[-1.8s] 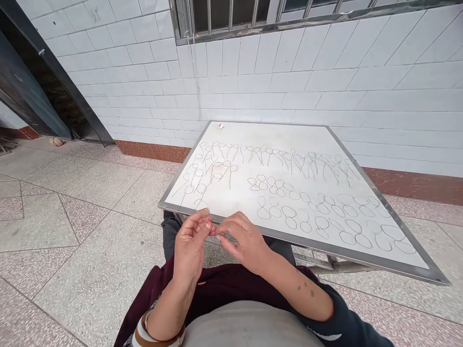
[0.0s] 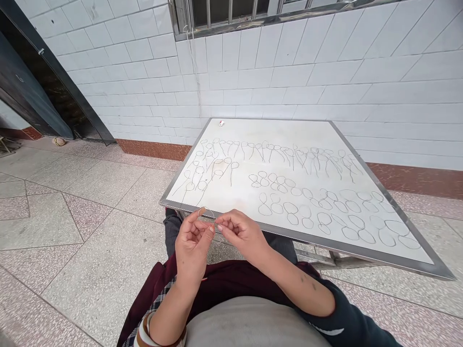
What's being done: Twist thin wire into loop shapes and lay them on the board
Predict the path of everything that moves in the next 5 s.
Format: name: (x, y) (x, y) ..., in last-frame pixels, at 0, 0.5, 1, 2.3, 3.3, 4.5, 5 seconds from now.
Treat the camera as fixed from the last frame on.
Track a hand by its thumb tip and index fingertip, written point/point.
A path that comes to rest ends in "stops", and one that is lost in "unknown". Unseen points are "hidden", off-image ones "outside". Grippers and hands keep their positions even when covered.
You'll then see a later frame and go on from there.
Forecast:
thin wire with two loops: (215, 223) (206, 223) (202, 227) (207, 218) (209, 223) (209, 227) (213, 227)
left hand: (214, 226)/(204, 210) (194, 217)/(179, 205) (193, 218)/(180, 206) (206, 216)/(193, 204) (209, 216)/(196, 201) (207, 219)/(196, 205) (212, 220)/(198, 202)
right hand: (220, 228)/(217, 225) (224, 223)/(223, 220) (218, 235)/(209, 235) (210, 224)/(212, 231) (214, 228)/(214, 232) (217, 231)/(211, 230) (219, 230)/(216, 233)

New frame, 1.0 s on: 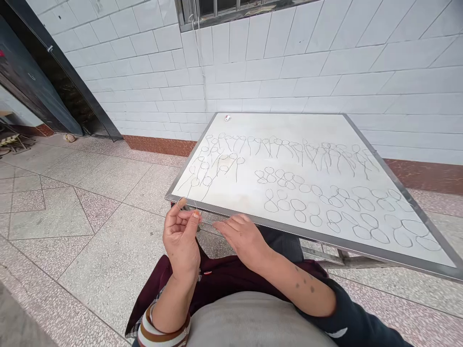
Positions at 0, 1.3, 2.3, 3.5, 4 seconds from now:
thin wire with two loops: (207, 222) (212, 213) (213, 218) (213, 222) (218, 222)
left hand: (198, 213)/(185, 201) (211, 211)/(198, 199) (214, 211)/(200, 196) (212, 214)/(201, 200) (216, 215)/(202, 197)
right hand: (222, 230)/(213, 230) (214, 219)/(216, 226) (218, 223)/(219, 227) (221, 226)/(215, 225) (223, 225)/(220, 228)

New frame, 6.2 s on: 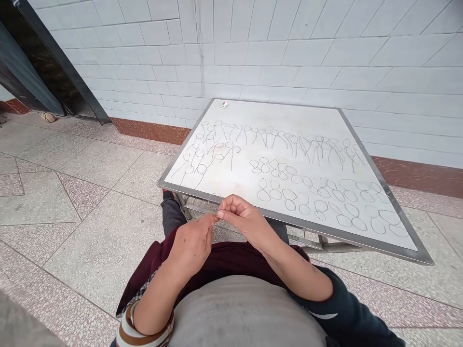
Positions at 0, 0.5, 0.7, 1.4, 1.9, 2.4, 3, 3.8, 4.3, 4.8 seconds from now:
thin wire with two loops: (217, 208) (220, 205) (219, 207) (223, 208) (223, 211) (228, 213) (225, 216) (230, 216) (237, 212) (245, 209)
left hand: (210, 226)/(216, 233) (214, 228)/(224, 228) (217, 226)/(225, 232) (222, 228)/(228, 237) (219, 231)/(226, 236) (215, 248)/(224, 250) (218, 244)/(226, 240) (217, 250)/(225, 248) (215, 253)/(222, 257) (203, 247)/(209, 239)
right hand: (218, 213)/(220, 212) (223, 211)/(226, 210) (222, 215)/(224, 212) (222, 215)/(226, 211) (224, 216)/(225, 212) (230, 212)/(234, 209) (225, 219)/(228, 217) (232, 215)/(235, 213) (241, 207)/(245, 206) (254, 200)/(258, 198)

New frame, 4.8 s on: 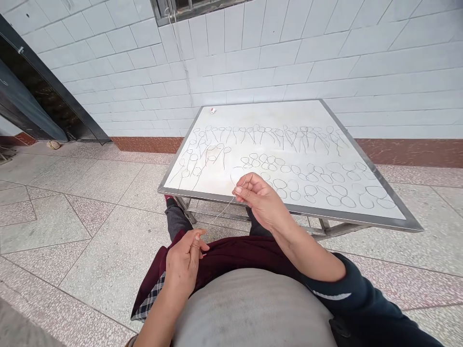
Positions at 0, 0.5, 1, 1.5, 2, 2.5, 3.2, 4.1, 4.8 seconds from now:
thin wire with two loops: (232, 199) (231, 200) (229, 194) (224, 198) (213, 202) (216, 190) (217, 187) (228, 152) (228, 152)
left hand: (200, 238)/(207, 232) (198, 237)/(211, 233) (213, 244)/(223, 254) (193, 234)/(198, 231) (214, 205)/(207, 191) (215, 193)/(208, 184) (216, 191)/(212, 184) (213, 213)/(213, 212) (213, 218)/(212, 215)
right hand: (237, 188)/(241, 187) (233, 194)/(238, 192) (229, 199)/(232, 197) (227, 206)/(229, 197) (216, 210)/(221, 203) (220, 200)/(220, 197) (221, 187)/(221, 189) (242, 145)/(243, 145) (243, 164)/(243, 163)

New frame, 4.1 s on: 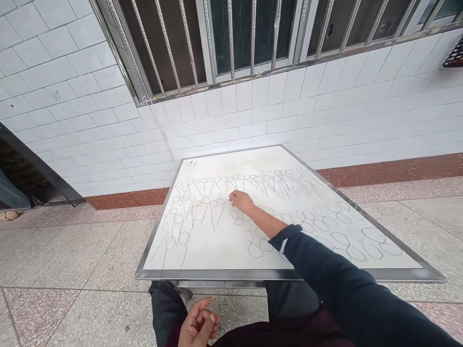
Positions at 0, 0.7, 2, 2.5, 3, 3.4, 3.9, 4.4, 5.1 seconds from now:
thin wire with two loops: (236, 217) (237, 220) (225, 232) (204, 275) (209, 274) (212, 277) (211, 284) (213, 291) (210, 295)
left hand: (213, 311)/(213, 302) (214, 323)/(212, 310) (207, 260)/(200, 247) (204, 279)/(196, 263) (211, 288)/(204, 269) (214, 291)/(205, 270) (213, 292)/(204, 271) (213, 295)/(207, 273) (198, 287)/(191, 270)
right hand: (229, 199)/(230, 198) (235, 221)/(235, 219) (232, 233)/(228, 235) (221, 285)/(208, 288) (224, 275)/(218, 270) (222, 284)/(219, 279) (218, 290)/(217, 283) (220, 293)/(219, 288) (220, 288)/(222, 284)

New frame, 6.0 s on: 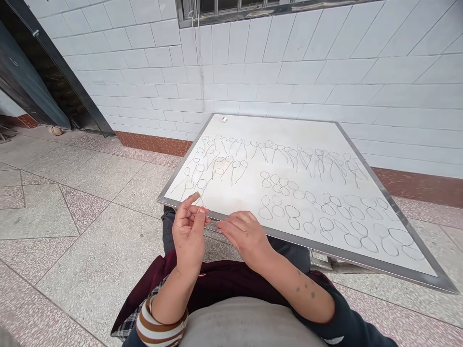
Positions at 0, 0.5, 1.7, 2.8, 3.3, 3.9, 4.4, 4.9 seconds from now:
thin wire with two loops: (213, 222) (209, 221) (220, 214) (226, 225) (233, 211) (229, 213) (231, 214) (243, 206)
left hand: (204, 208)/(199, 195) (200, 209)/(191, 195) (218, 222)/(212, 200) (229, 234)/(222, 212) (232, 243)/(228, 221) (231, 232)/(224, 211) (235, 237)/(227, 215) (237, 248)/(231, 228)
right hand: (221, 230)/(216, 226) (219, 233)/(210, 229) (225, 217)/(223, 219) (231, 221)/(231, 224) (239, 211)/(239, 214) (235, 215)/(234, 218) (238, 213)/(238, 215) (250, 204)/(250, 207)

